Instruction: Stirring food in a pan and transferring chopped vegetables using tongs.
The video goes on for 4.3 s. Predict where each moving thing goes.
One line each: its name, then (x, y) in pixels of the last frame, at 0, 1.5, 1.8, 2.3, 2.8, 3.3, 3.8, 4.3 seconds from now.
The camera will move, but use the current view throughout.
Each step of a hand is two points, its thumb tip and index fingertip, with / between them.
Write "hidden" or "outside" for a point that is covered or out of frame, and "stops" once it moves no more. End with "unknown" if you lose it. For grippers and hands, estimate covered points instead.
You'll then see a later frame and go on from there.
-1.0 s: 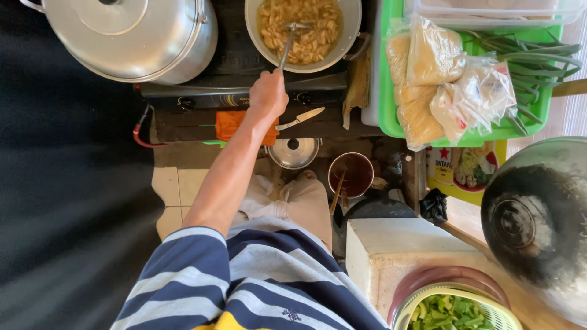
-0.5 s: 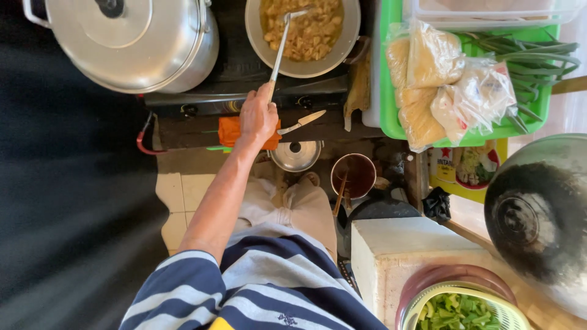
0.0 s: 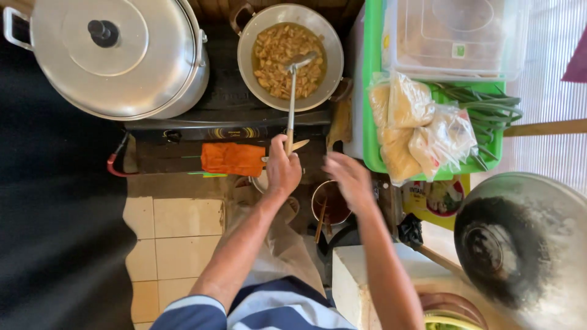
long-handled metal spatula: (293, 99) (311, 109) (310, 109) (305, 109) (304, 105) (299, 102) (309, 100) (306, 100)
small kitchen knife: (294, 147) (273, 170) (258, 115) (287, 62) (275, 54) (277, 60) (277, 72) (278, 73)
left hand: (292, 153)/(285, 136) (269, 182)/(265, 178) (254, 143)/(249, 135) (276, 90)/(272, 82) (265, 81)/(260, 73) (267, 87)/(263, 77) (264, 100)/(260, 93) (268, 93)/(264, 83)
right hand: (317, 153)/(319, 145) (315, 140)/(310, 136) (318, 145)/(311, 143) (314, 149)/(309, 153) (313, 148)/(308, 143) (310, 146)/(305, 144) (317, 143)/(312, 137) (313, 145)/(308, 139)

